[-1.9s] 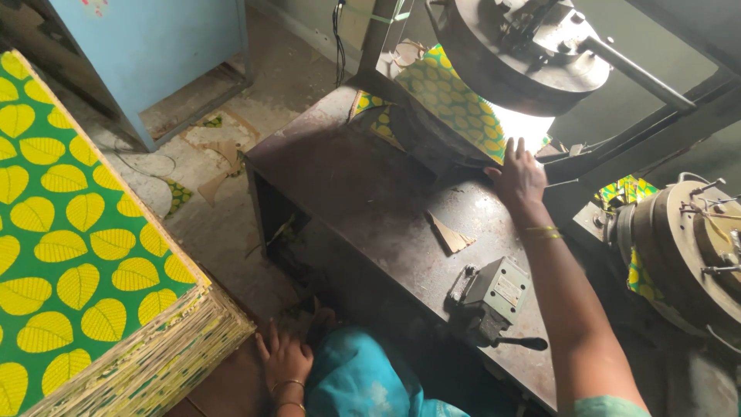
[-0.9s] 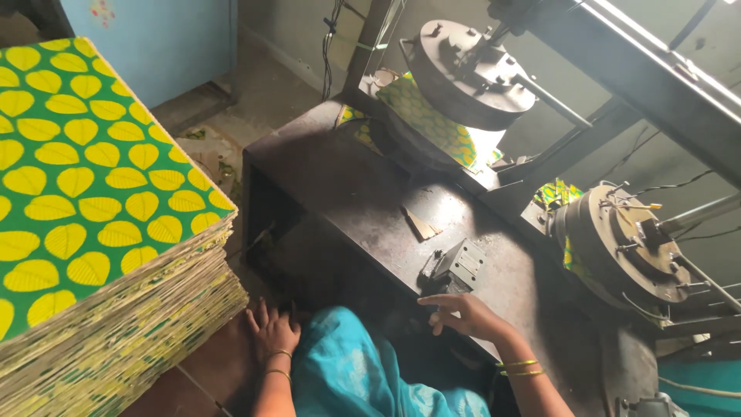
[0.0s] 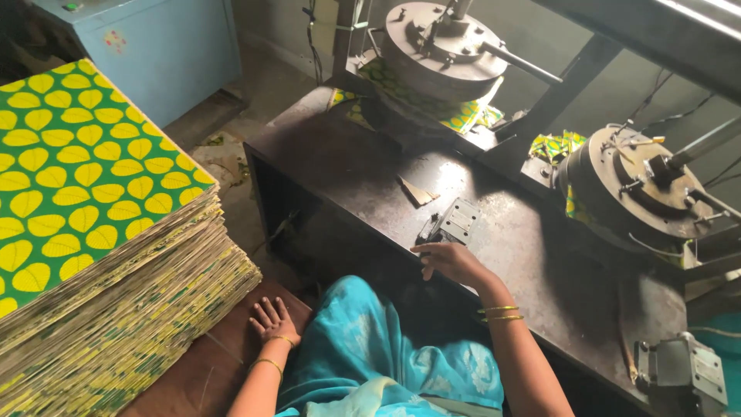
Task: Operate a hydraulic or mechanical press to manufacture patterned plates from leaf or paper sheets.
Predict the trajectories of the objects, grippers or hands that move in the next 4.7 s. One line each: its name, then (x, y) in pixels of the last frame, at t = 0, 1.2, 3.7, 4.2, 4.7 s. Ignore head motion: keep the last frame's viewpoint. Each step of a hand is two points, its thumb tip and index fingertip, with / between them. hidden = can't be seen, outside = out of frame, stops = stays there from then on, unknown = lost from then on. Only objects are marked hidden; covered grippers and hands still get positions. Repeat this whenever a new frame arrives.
right hand: (425, 262)/(412, 251) (428, 261)/(416, 249) outside outside outside

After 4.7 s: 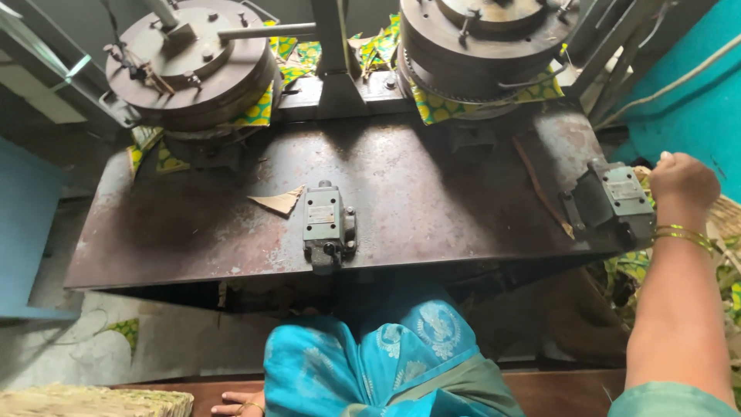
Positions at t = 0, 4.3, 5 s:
green and yellow leaf-patterned sheet: hidden (21, 394) (496, 171)
left hand: (233, 393)/(213, 395) outside (318, 349)/(299, 326)

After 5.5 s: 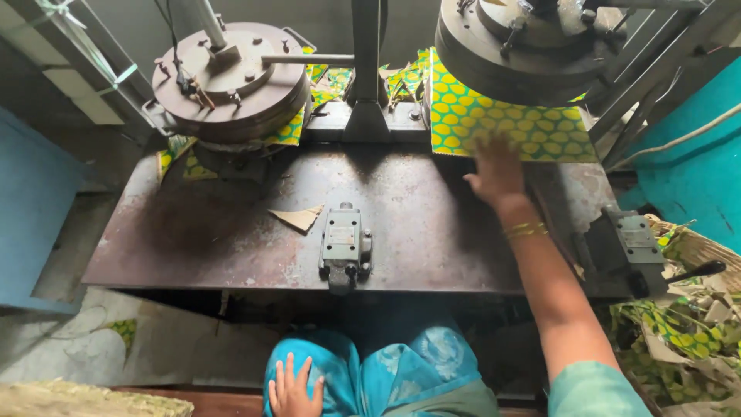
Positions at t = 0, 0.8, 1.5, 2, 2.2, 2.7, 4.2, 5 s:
green and yellow leaf-patterned sheet: (507, 118) (491, 105) (487, 107) (437, 123) stops
black-handled valve lever: (697, 272) (697, 272) (697, 272) (664, 252) (665, 252) (670, 282) stops
left hand: (322, 378)/(308, 355) (315, 372)/(303, 353) (313, 365)/(302, 348) (314, 364)/(303, 346) stops
right hand: (469, 174)/(479, 137) (440, 134)/(433, 113) (435, 149)/(443, 119) (643, 228)/(662, 233) (660, 240)/(663, 244) (666, 254)/(669, 280) (672, 251)/(680, 277) (678, 253)/(685, 281)

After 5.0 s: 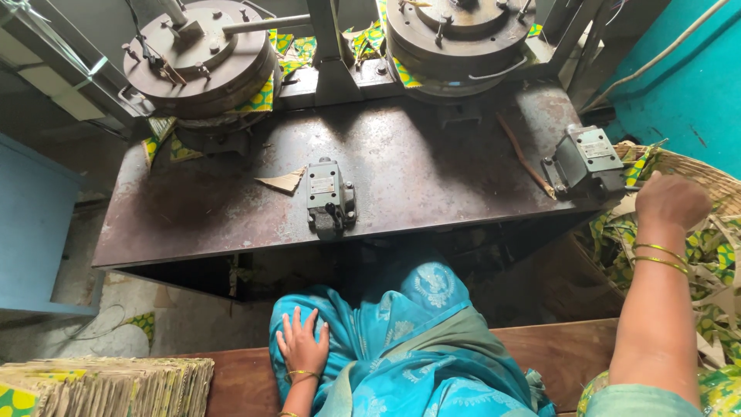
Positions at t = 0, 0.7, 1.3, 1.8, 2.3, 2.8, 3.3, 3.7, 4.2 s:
black-handled valve lever: (332, 211) (332, 211) (332, 211) (332, 211) (309, 212) (315, 200) (323, 201) stops
black-handled valve lever: (651, 192) (653, 191) (650, 166) hidden hidden hidden hidden hidden hidden
left hand: (326, 326)/(315, 311) (327, 325)/(316, 311) (326, 326)/(315, 312) (328, 322)/(318, 307) (269, 346)/(249, 357) (219, 415)/outside outside stops
right hand: (658, 171)/(667, 197) (660, 168)/(670, 195) (655, 149)/(655, 161) (423, 185)/(426, 163) (294, 201)/(293, 196) (295, 182)/(306, 186) stops

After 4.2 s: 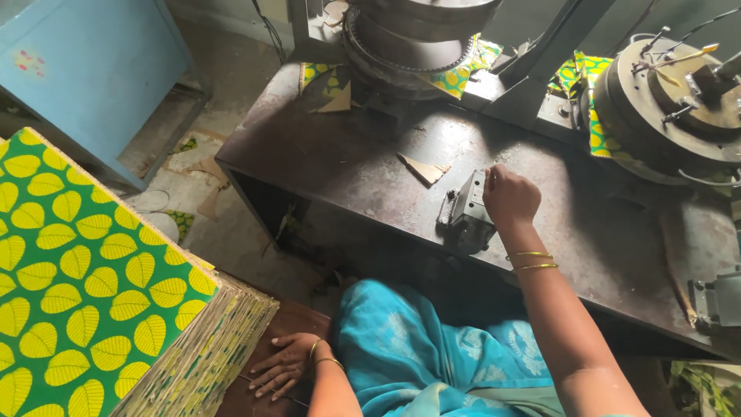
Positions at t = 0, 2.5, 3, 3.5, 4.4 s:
leaf-patterned sheet pressed into a plate: (452, 79) (396, 27) (377, 138) (369, 203) (393, 153)
black-handled valve lever: (496, 202) (511, 215) stops
curved patterned sheet offcut: hidden hidden (482, 78) (474, 155) (474, 155)
right hand: (487, 171)/(495, 182) (402, 71)/(409, 61) (362, 212)/(360, 205) (411, 257)/(407, 247) (498, 122)/(478, 115)

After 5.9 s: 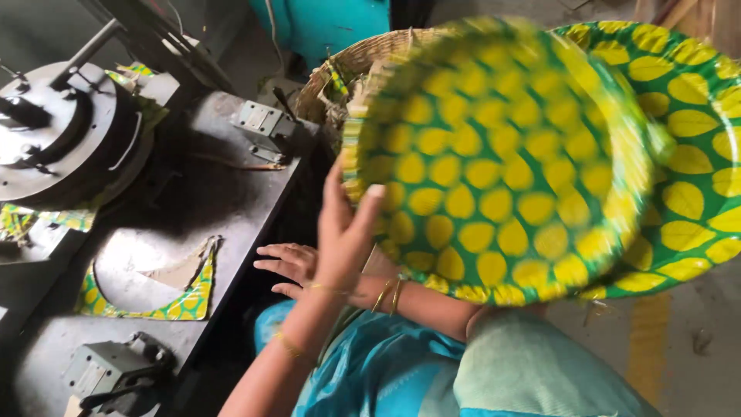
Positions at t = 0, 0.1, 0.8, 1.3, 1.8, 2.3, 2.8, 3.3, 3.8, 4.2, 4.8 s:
leaf-patterned sheet pressed into a plate: (500, 162) (543, 167) (580, 144) hidden hidden hidden hidden hidden hidden hidden hidden
black-handled valve lever: (106, 397) (106, 397) (106, 397) (106, 397) (106, 397) (106, 397) (106, 397) (106, 397) (106, 397) (106, 397) outside
left hand: (377, 190)/(353, 152) (415, 195)/(374, 150) (475, 192)/(476, 155) outside outside outside outside outside outside outside outside
right hand: (280, 289)/(260, 261) (280, 300)/(260, 270) (293, 308)/(270, 288) (271, 322)/(248, 310) (241, 379)/(215, 376) (141, 413)/(74, 400) (54, 393)/(34, 407) outside outside (7, 373)/outside outside

